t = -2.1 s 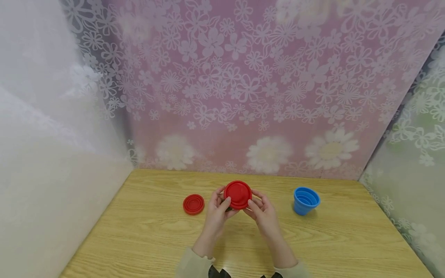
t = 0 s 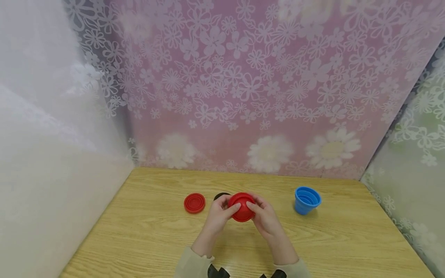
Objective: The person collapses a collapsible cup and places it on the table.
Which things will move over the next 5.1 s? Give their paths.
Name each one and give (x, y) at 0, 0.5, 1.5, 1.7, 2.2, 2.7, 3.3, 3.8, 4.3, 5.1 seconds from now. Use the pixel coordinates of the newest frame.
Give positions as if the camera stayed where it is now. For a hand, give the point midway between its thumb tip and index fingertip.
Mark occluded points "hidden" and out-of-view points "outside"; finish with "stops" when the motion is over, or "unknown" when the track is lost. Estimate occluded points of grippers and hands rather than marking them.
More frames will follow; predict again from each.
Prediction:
right hand: (250, 197) (248, 199) (252, 200) (253, 200) (249, 199) (256, 198) (258, 196) (259, 198) stops

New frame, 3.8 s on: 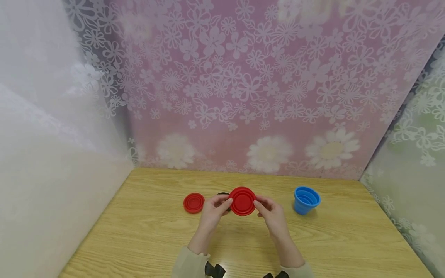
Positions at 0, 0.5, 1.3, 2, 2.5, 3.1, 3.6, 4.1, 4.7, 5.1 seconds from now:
red collapsible cup: (243, 202) (242, 200) (243, 202) (248, 201) (252, 200) (253, 199) (254, 201) (253, 202) (257, 203) (257, 203)
left hand: (237, 197) (237, 198) (237, 198) (241, 198) (246, 196) (250, 197) (252, 201) (252, 201) (261, 194) (273, 192)
right hand: (259, 198) (259, 198) (261, 198) (265, 198) (268, 196) (269, 197) (270, 201) (270, 199) (283, 200) (305, 207)

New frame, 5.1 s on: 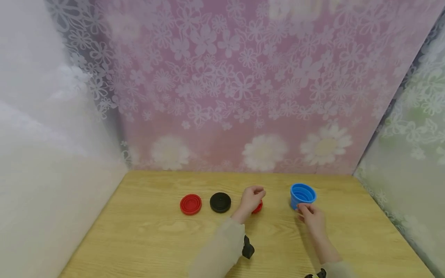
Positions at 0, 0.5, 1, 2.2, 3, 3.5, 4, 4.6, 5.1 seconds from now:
blue collapsible cup: (302, 196) (302, 196) (303, 198) (265, 200) (238, 208) (239, 218) (241, 220) (244, 216) (242, 214)
left hand: (270, 191) (287, 190) (298, 193) (255, 197) (229, 204) (232, 205) (233, 209) (240, 202) (240, 201)
right hand: (301, 204) (323, 196) (320, 195) (281, 200) (254, 204) (254, 206) (255, 206) (257, 201) (253, 200)

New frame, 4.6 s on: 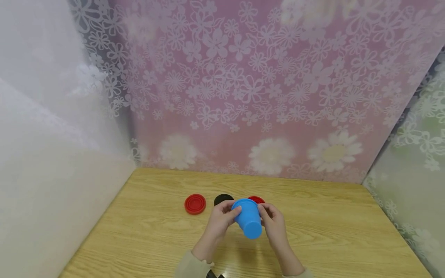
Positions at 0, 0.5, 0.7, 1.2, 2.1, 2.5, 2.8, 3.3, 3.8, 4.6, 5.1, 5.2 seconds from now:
blue collapsible cup: (248, 218) (246, 216) (246, 216) (244, 218) (247, 214) (242, 210) (243, 210) (248, 208) (243, 204) (245, 212) (245, 222) (245, 223)
right hand: (262, 204) (258, 203) (257, 204) (256, 207) (258, 207) (258, 208) (258, 208) (261, 205) (257, 203) (257, 204) (253, 210) (252, 210)

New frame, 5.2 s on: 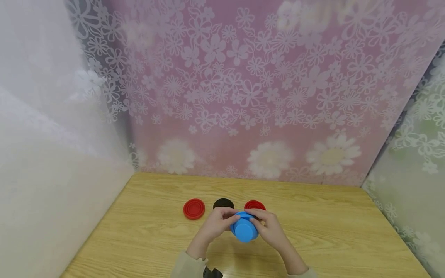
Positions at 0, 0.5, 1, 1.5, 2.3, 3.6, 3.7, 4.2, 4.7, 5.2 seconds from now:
blue collapsible cup: (244, 227) (247, 213) (244, 202) (243, 212) (242, 220) stops
left hand: (246, 214) (241, 204) (238, 199) (241, 200) (244, 209) stops
right hand: (251, 214) (262, 198) (259, 200) (256, 205) (252, 208) (253, 208) (253, 208) (251, 212) stops

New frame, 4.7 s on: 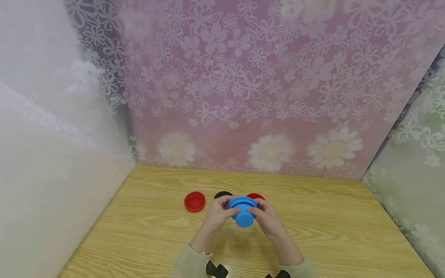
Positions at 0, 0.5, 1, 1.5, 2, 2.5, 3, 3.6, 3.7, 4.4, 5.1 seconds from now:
blue collapsible cup: (243, 212) (244, 211) (243, 209) (245, 207) (245, 207) (242, 203) (244, 201) (240, 197) (240, 196) (243, 206) (249, 211)
left hand: (245, 203) (245, 204) (244, 201) (243, 198) (242, 199) (239, 196) (239, 194) (235, 193) (235, 192) (238, 195) (243, 200)
right hand: (251, 206) (252, 205) (254, 203) (255, 203) (256, 201) (256, 199) (258, 196) stops

